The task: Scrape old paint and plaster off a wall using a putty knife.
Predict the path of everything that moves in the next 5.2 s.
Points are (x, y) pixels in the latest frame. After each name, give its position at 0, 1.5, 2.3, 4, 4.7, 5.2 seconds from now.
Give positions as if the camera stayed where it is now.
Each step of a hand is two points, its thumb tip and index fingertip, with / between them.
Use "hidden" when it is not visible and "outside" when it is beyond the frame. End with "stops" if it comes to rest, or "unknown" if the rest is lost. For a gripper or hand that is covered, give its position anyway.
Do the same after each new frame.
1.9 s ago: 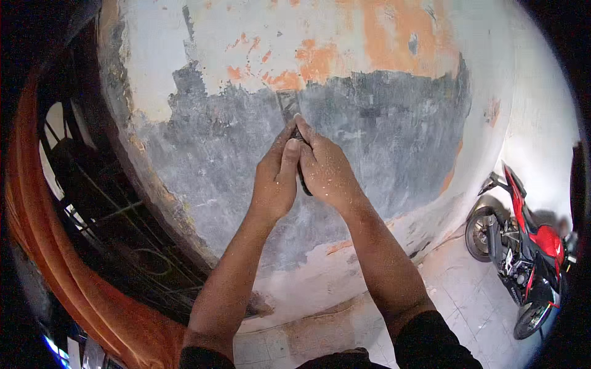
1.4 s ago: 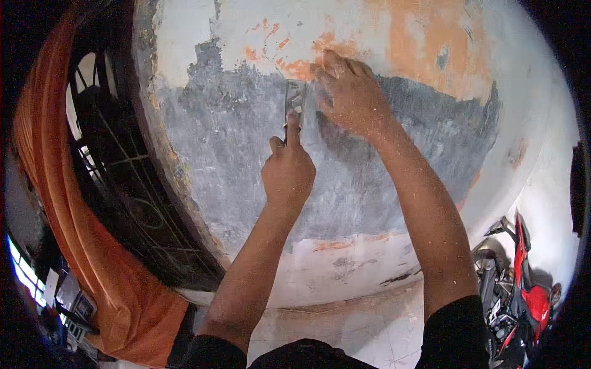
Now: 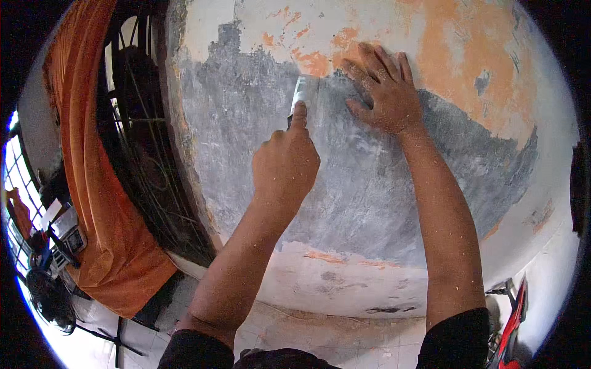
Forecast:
metal putty knife with black handle: (299, 103) (297, 95) (294, 89) (309, 110) (333, 106) (340, 102)
left hand: (302, 136)/(297, 109) (297, 127)/(293, 101) (287, 133)/(290, 97) (310, 144)/(306, 118) (332, 139)/(327, 107) (342, 146)/(331, 102)
right hand: (348, 100)/(342, 61) (349, 102)/(342, 63) (348, 100)/(343, 65) (350, 104)/(345, 65) (362, 88)/(362, 59) (346, 105)/(353, 83)

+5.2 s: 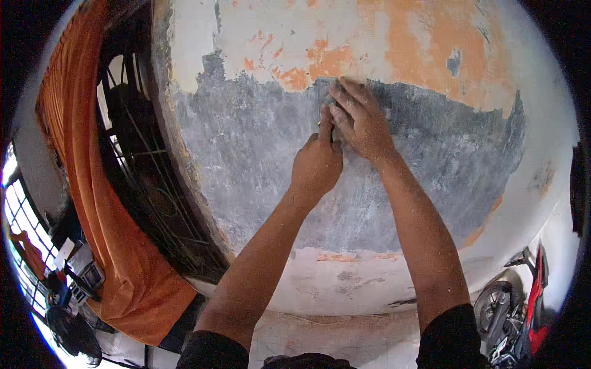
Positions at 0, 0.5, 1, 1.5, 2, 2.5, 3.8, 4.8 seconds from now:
metal putty knife with black handle: (327, 109) (334, 114) (343, 117) (343, 116) (344, 117) (342, 121) (343, 108) (343, 111)
left hand: (336, 149)/(319, 110) (315, 165)/(331, 108) (298, 112)/(321, 76) (298, 108)/(320, 75) stops
right hand: (333, 110)/(336, 88) (326, 146)/(338, 111) (337, 144)/(350, 123) (338, 142)/(346, 129) (339, 137)/(346, 123) (339, 138)/(347, 124) (344, 130)/(351, 116) (341, 138)/(346, 121)

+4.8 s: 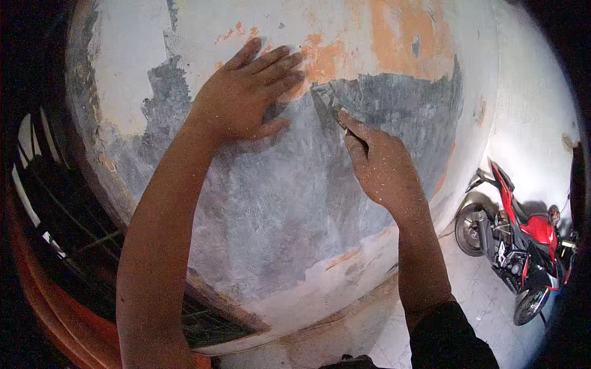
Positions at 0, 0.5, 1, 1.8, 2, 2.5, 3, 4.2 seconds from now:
metal putty knife with black handle: (340, 113) (338, 111) (336, 116) (337, 113) (341, 119) (340, 111) (330, 115) (328, 133)
left hand: (281, 118)/(301, 73) (282, 117)/(301, 74) (284, 120)/(299, 76) (285, 116)/(299, 74) (284, 118)/(298, 74) (282, 119)/(298, 75) (282, 117)/(293, 70) (284, 113)/(287, 65)
right hand: (351, 142)/(343, 123) (349, 134)/(344, 115) (346, 143)/(343, 124) (346, 139)/(341, 123) (348, 138)/(344, 120) (348, 136)/(342, 117) (337, 139)/(334, 120) (338, 159)/(333, 136)

